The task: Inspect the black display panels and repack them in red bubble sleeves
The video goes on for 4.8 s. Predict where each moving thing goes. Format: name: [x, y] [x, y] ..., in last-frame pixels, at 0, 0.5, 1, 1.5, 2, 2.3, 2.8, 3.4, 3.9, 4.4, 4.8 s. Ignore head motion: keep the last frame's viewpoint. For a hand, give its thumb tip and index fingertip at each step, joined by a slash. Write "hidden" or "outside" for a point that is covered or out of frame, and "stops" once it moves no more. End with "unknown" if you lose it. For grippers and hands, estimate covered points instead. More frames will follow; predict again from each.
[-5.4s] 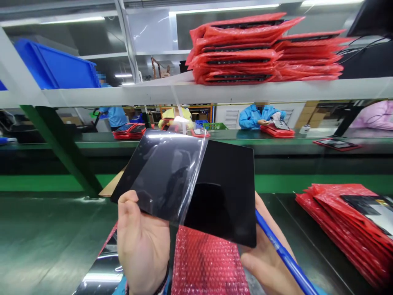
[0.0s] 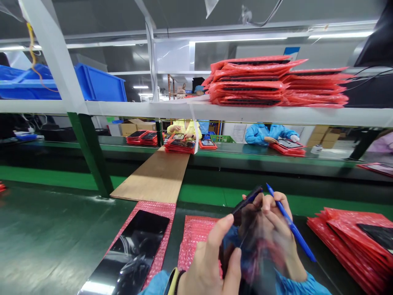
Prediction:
blue pen: [292, 225] [278, 213] [278, 214] [286, 217] [285, 217] [279, 213] [279, 213] [276, 214] [252, 240] [235, 292] outside
black display panel with clear film: [252, 250] [239, 252] [240, 253] [238, 255] [239, 257] [238, 259] [242, 260] [245, 261] [220, 281] outside outside
red bubble sleeve: [196, 246] [196, 246] [196, 246] [196, 246] [196, 246] [196, 246] [196, 246] [196, 246] [196, 246] [196, 246] outside
left hand: [231, 252]/[215, 213] [210, 218]/[205, 185] [216, 223]/[220, 193] [207, 209]/[209, 182] [205, 203]/[206, 179] [206, 202]/[206, 177] [205, 201]/[204, 178] [204, 198]/[205, 178] [191, 225]/[184, 213] [179, 278]/[180, 263] [196, 268]/[187, 257]
right hand: [265, 208]/[276, 200] [251, 202]/[256, 193] [250, 204]/[254, 193] [255, 206]/[260, 198] [252, 205]/[259, 201] [250, 205]/[257, 201] [253, 204]/[261, 198] [248, 204]/[256, 196] [235, 230]/[239, 223] [223, 272]/[225, 253] [225, 280]/[224, 264]

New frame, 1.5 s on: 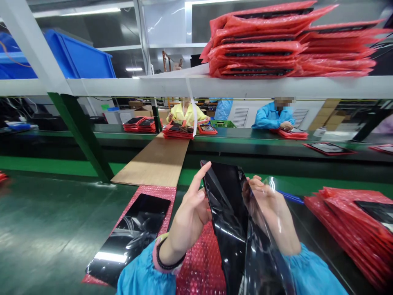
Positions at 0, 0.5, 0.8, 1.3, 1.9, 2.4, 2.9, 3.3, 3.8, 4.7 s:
blue pen: [287, 196] [286, 196] [281, 193] [281, 193] [277, 194] [251, 218] [233, 261] [233, 265] [262, 223] [258, 280]
black display panel with clear film: [238, 234] [239, 235] [238, 237] [242, 237] [245, 239] [220, 256] [205, 272] [207, 270] [150, 239] [177, 218]
red bubble sleeve: [201, 258] [201, 258] [201, 258] [201, 258] [201, 258] [201, 258] [201, 258] [212, 283] [151, 245] [181, 221]
left hand: [206, 190]/[208, 163] [205, 184]/[205, 161] [205, 184]/[205, 159] [204, 182]/[204, 160] [204, 180]/[205, 161] [191, 206]/[184, 195] [181, 251]/[181, 238] [197, 243]/[188, 233] [143, 217]/[142, 203] [170, 236]/[170, 223]
right hand: [256, 187]/[262, 179] [252, 186]/[260, 182] [250, 186]/[258, 182] [253, 184]/[262, 179] [249, 185]/[257, 177] [234, 209]/[238, 203] [222, 245]/[224, 229] [224, 251]/[223, 238] [250, 211]/[247, 210] [227, 258]/[234, 267]

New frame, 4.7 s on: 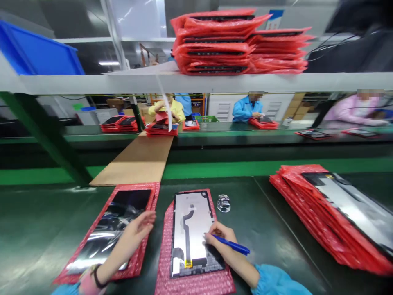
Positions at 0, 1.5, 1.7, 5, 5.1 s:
blue pen: [228, 244] outside outside [169, 189] [167, 195]
black display panel with clear film: [353, 208] [353, 208] [364, 214] [192, 231] [192, 233]
stack of red bubble sleeves with panels: [341, 213] [341, 213] [348, 216] [191, 248] [192, 247]
left hand: [154, 224]/[154, 213] [290, 219]/[289, 214] [343, 214]/[339, 215] unknown
right hand: [205, 233]/[211, 239] outside outside [156, 204]/[166, 198] [153, 210]/[161, 202]

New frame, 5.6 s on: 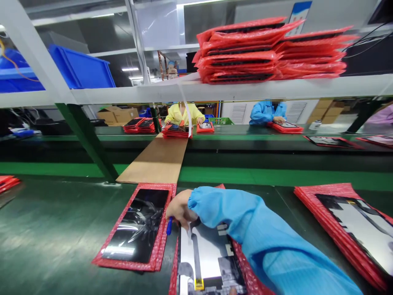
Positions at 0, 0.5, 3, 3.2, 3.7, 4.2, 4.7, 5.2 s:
blue pen: [170, 226] [251, 236] [332, 263] [282, 239] [274, 233] [301, 230] [283, 216] [281, 198]
black display panel with clear film: [208, 258] [206, 243] [213, 197] [204, 194] [201, 192] [205, 192] [212, 190] [221, 188]
stack of red bubble sleeves with panels: [215, 262] [211, 245] [225, 248] stops
right hand: [148, 201]/[155, 205] [238, 215]/[240, 218] [275, 219]/[261, 222] [237, 209]/[248, 227] [236, 202]/[251, 227] [252, 187]/[240, 186] [236, 185]/[238, 191] [266, 184]/[238, 184]

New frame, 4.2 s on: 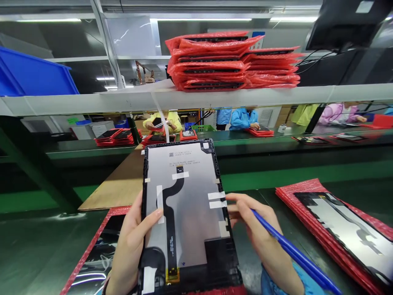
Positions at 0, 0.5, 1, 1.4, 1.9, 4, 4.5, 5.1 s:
blue pen: [295, 252] [273, 232] [268, 212] [268, 237] [288, 240] [271, 261] [266, 258] [247, 274]
black display panel with clear film: [185, 216] [194, 211] [203, 208] [204, 213] [215, 206] [168, 234] [174, 235] [178, 238]
left hand: [163, 201]/[153, 180] [173, 204]/[169, 186] [178, 211]/[198, 201] [220, 280]/[243, 285] [161, 190]/[160, 195] [123, 191]/[122, 195] [135, 192]/[133, 197] [129, 207]/[142, 210]
right hand: [237, 202]/[224, 201] [220, 200]/[223, 207] [251, 197]/[222, 199] [240, 221]/[219, 212] [259, 220]/[227, 214] [216, 241]/[212, 261] [212, 238]/[208, 250] [198, 276]/[189, 235]

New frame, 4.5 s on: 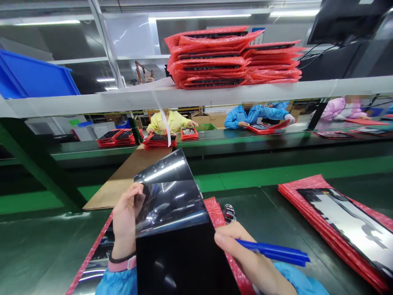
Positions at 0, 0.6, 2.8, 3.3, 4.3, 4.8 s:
blue pen: [270, 252] [251, 267] [275, 216] [269, 203] [263, 203] [269, 202]
black display panel with clear film: [178, 231] [182, 234] [226, 237] [221, 244] [224, 251] [233, 246]
left hand: [138, 190]/[136, 195] [133, 204]/[146, 207] [199, 274]/[182, 215] [171, 213]/[175, 183] [174, 204]/[174, 180] outside/[193, 184]
right hand: [216, 233]/[212, 246] [203, 270]/[193, 230] [244, 191]/[255, 187] [237, 190]/[246, 180] [230, 192]/[239, 180] [238, 181]/[237, 178]

